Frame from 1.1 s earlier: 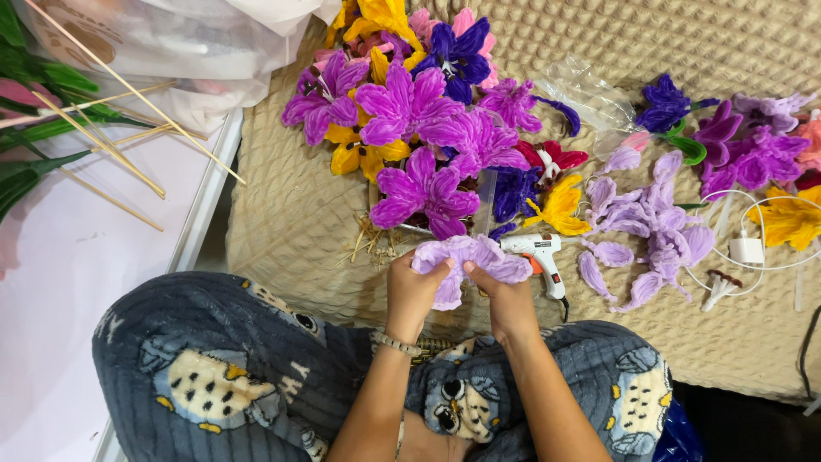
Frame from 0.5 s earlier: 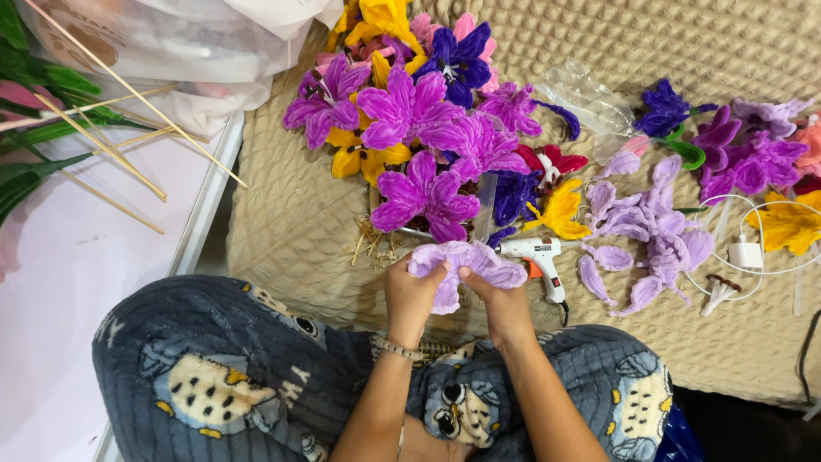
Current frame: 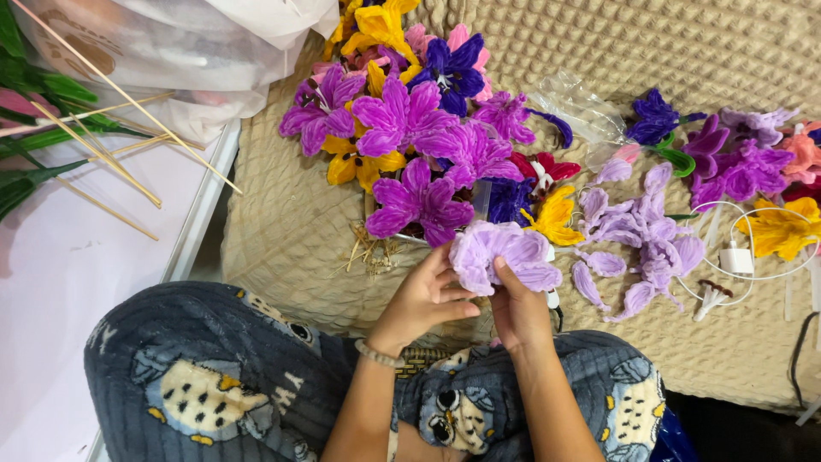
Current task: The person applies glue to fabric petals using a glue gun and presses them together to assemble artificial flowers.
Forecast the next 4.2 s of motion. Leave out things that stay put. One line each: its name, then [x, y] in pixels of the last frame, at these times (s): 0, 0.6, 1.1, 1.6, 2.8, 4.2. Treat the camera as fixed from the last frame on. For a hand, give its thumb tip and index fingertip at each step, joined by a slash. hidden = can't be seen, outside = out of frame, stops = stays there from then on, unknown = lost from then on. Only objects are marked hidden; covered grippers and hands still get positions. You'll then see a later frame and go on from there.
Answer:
lavender fabric flower: [500, 257] [472, 258] [473, 259] [472, 265] [467, 268] [458, 270]
left hand: [484, 312]/[468, 241] [460, 276]/[440, 245] [461, 273]/[445, 253] [459, 270]/[449, 250] [454, 272]/[449, 254] [446, 261]/[421, 226]
right hand: [496, 255]/[502, 240] [467, 262]/[489, 241] [464, 265]/[489, 248] [466, 265]/[483, 249] [461, 268]/[468, 259] [450, 272]/[458, 263]

